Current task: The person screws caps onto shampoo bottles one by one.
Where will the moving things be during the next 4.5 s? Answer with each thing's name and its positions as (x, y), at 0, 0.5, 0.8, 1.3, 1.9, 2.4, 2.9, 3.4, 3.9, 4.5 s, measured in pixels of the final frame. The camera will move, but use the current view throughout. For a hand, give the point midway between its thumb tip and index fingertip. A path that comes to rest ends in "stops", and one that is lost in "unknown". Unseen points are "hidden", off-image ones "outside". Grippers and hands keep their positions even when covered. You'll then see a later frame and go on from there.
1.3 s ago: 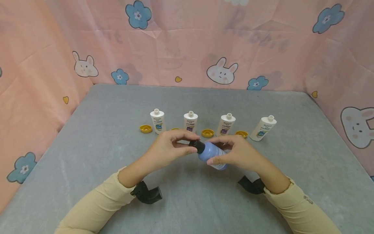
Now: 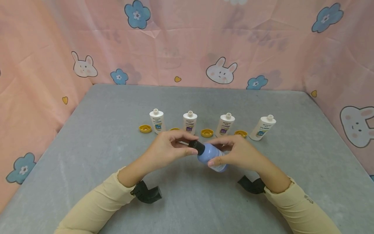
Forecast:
blue shampoo bottle: (213, 157) (212, 162) (211, 160) (210, 160) (206, 159) (189, 156) (167, 143) (143, 131) (132, 123) (122, 119)
black bottle cap: (197, 147) (197, 151) (197, 149) (197, 150) (195, 148) (184, 143) (162, 130) (137, 118) (126, 109) (117, 107)
left hand: (202, 146) (203, 150) (203, 149) (204, 150) (203, 147) (194, 142) (172, 128) (149, 115) (137, 107) (128, 104)

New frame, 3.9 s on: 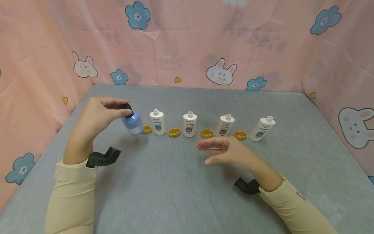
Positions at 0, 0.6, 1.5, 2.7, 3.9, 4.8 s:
blue shampoo bottle: (133, 123) (123, 119) (120, 123) stops
black bottle cap: (126, 110) (117, 108) (114, 113) stops
white shampoo bottle with teal label: (158, 122) (158, 122) (158, 122) (158, 122) (159, 123) (173, 137)
gold oval bottle cap: (146, 129) (146, 129) (146, 129) (146, 129) (146, 129) (150, 117)
left hand: (137, 107) (128, 105) (125, 110) (154, 126) (154, 129) (159, 117)
right hand: (206, 152) (206, 152) (206, 150) (165, 121) (162, 120) (176, 133)

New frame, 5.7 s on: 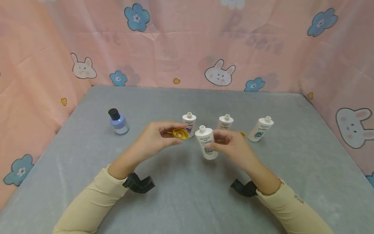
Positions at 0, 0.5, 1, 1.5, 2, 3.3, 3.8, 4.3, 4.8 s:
white shampoo bottle with teal label: (207, 143) (207, 144) (207, 148) (206, 149) (206, 152) stops
gold oval bottle cap: (181, 134) (182, 137) (183, 137) (184, 136) (187, 139) (189, 146) stops
left hand: (189, 134) (191, 139) (190, 137) (191, 136) (193, 139) (194, 146) stops
right hand: (210, 139) (210, 140) (208, 143) (208, 145) (206, 148) (204, 152) stops

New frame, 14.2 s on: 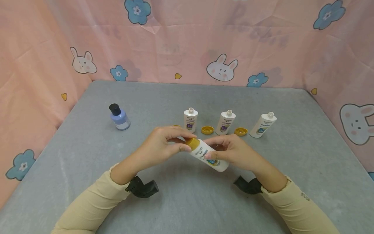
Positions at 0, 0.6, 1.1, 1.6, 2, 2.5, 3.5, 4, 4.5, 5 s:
white shampoo bottle with teal label: (209, 155) (210, 159) (210, 163) (211, 148) (210, 148) (212, 150) (214, 155) (211, 147) (212, 149) (213, 151)
gold oval bottle cap: (193, 144) (193, 147) (194, 150) (194, 138) (193, 139) (194, 139) (195, 143) (195, 136) (195, 138) hidden
left hand: (198, 144) (199, 147) (199, 149) (198, 137) (200, 138) (200, 139) (201, 143) (201, 136) (201, 139) unknown
right hand: (207, 151) (209, 154) (209, 155) (209, 144) (208, 145) (208, 145) (209, 150) (210, 143) (210, 145) (210, 147)

